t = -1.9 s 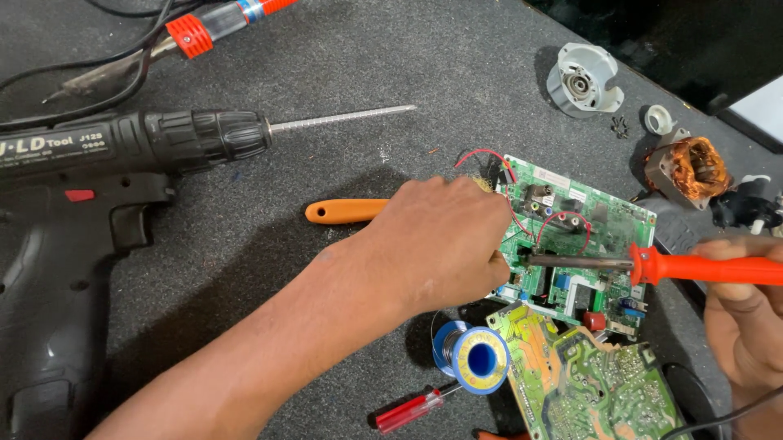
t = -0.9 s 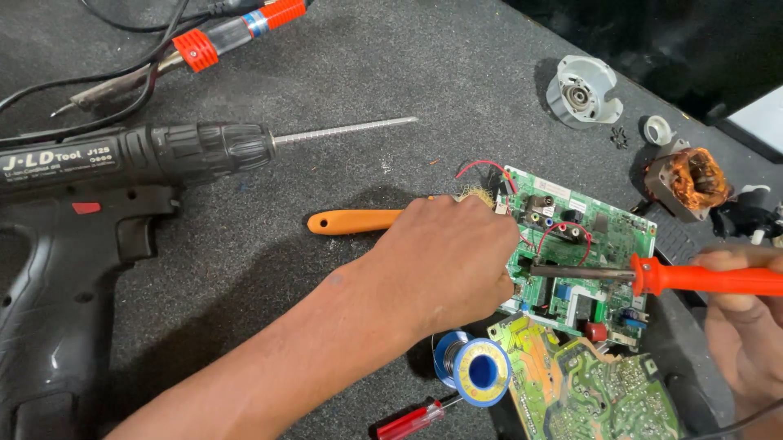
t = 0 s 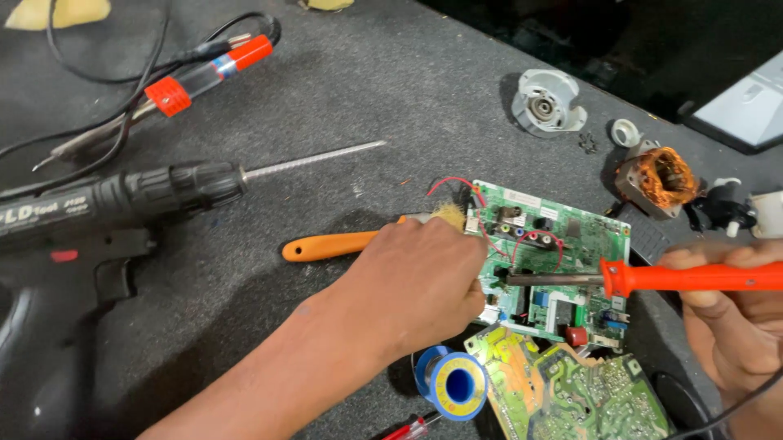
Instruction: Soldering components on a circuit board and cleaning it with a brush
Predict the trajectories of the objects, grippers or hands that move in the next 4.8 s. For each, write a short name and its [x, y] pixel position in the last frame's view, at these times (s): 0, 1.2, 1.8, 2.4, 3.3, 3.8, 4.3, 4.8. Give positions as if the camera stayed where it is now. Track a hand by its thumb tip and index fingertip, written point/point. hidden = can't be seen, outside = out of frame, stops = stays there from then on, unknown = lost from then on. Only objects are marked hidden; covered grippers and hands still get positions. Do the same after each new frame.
left hand: [462, 278]/[448, 279] [478, 278]/[449, 283] [481, 277]/[448, 281] [480, 285]/[469, 296] [468, 276]/[446, 281] stops
right hand: [699, 289]/[740, 260] [691, 294]/[731, 268] [687, 292]/[727, 265] [684, 291]/[730, 262] [685, 293]/[729, 264] [685, 294]/[726, 264] stops

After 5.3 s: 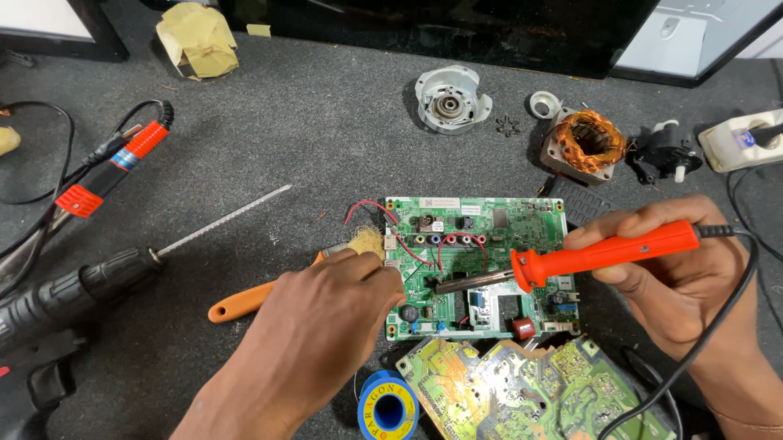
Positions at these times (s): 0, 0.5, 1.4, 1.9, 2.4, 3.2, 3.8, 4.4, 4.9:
left hand: [397, 299]/[374, 310] [402, 303]/[381, 311] [399, 297]/[387, 308] [402, 295]/[389, 304] [404, 296]/[392, 305] [399, 296]/[391, 307] [400, 298]/[392, 310] [393, 307]/[391, 316] [399, 307]/[389, 319]

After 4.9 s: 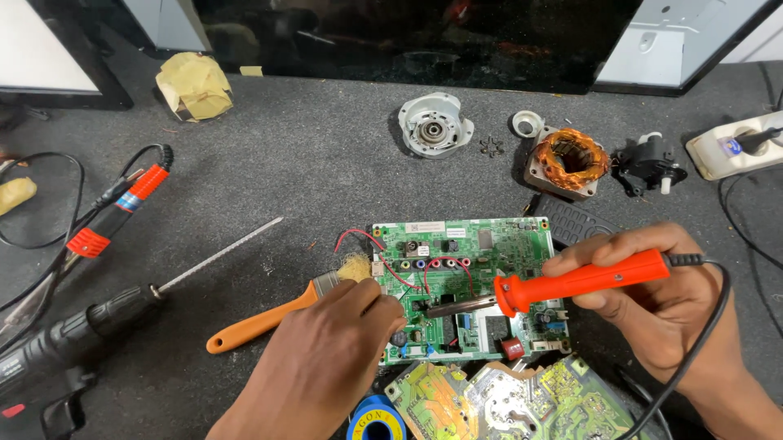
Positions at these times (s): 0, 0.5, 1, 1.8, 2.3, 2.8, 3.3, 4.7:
orange-handled soldering iron: [546, 287] [541, 290] [545, 290] [552, 285] [540, 292] [542, 300] [548, 293] [544, 310]
left hand: [389, 332]/[379, 344] [389, 333]/[379, 348] [388, 338]/[380, 347] [404, 333]/[402, 329] [400, 329]/[391, 334] [399, 325]/[386, 337] [406, 326]/[393, 331] [405, 328]/[398, 330]
right hand: [584, 293]/[607, 261] [580, 292]/[597, 261] [582, 295]/[602, 262] [584, 297]/[611, 262] [574, 301]/[598, 267] [574, 308]/[596, 279] [582, 300]/[611, 266] [584, 320]/[598, 299]

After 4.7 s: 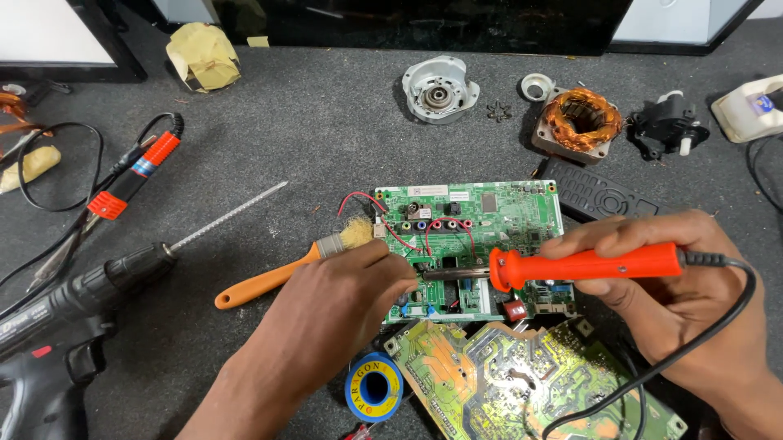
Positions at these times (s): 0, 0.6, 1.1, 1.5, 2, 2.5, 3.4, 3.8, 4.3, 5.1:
right hand: [588, 276]/[603, 253] [591, 278]/[615, 249] [592, 273]/[610, 249] [597, 278]/[627, 246] [599, 279]/[630, 252] [601, 283]/[623, 254] [594, 279]/[614, 251] [593, 278]/[617, 251] [592, 275]/[615, 250] [592, 269]/[594, 262]

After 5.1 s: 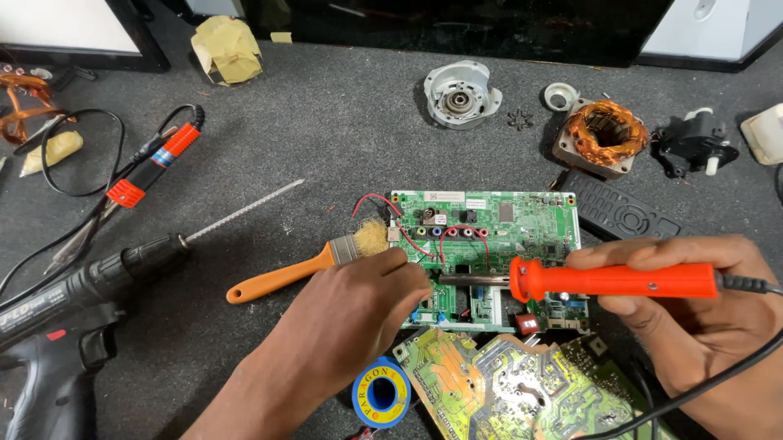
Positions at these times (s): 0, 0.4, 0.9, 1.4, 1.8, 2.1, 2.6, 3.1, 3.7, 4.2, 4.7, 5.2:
orange-handled soldering iron: [571, 281] [567, 279] [570, 280] [564, 285] [605, 272] [600, 273] [583, 282] [568, 287] [569, 289] [576, 289] [586, 290] [579, 290]
left hand: [425, 297]/[410, 303] [414, 301]/[412, 305] [419, 300]/[415, 305] [420, 301]/[416, 299] [413, 286]/[399, 302] [404, 288]/[390, 313] [410, 289]/[396, 302] [397, 288]/[396, 298] stops
right hand: [613, 287]/[616, 280] [610, 287]/[623, 265] [611, 287]/[623, 273] [605, 292]/[626, 272] [644, 282]/[680, 253] [648, 279]/[680, 255] [626, 292]/[664, 263] [615, 295]/[641, 269] [615, 299]/[639, 271] [617, 298]/[629, 274] [628, 297]/[653, 272] [624, 299]/[647, 278]

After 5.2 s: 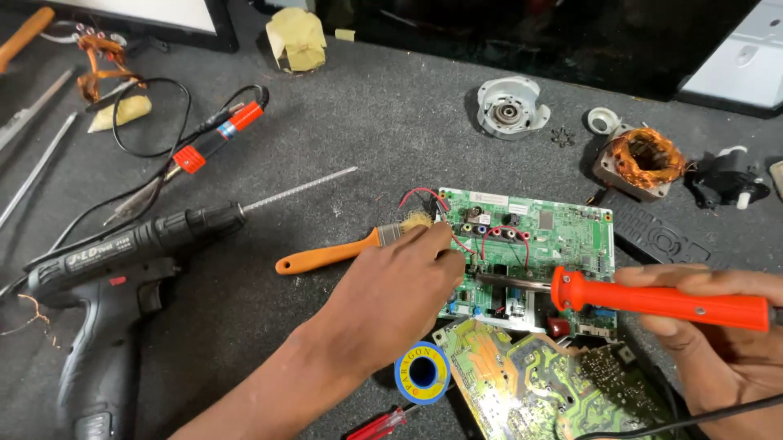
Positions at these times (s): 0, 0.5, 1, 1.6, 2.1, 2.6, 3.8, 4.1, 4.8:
left hand: [431, 278]/[437, 285] [424, 282]/[438, 286] [460, 276]/[443, 286] [439, 274]/[416, 290] [439, 272]/[423, 289] [437, 273]/[424, 287] [436, 275]/[425, 288] [436, 277]/[428, 285] [440, 278]/[432, 281]
right hand: [661, 308]/[686, 289] [662, 307]/[694, 287] [671, 310]/[700, 285] [672, 307]/[705, 283] [659, 310]/[685, 290] [659, 311]/[687, 289] [664, 309]/[688, 289] [661, 308]/[693, 290] [656, 310]/[676, 294]

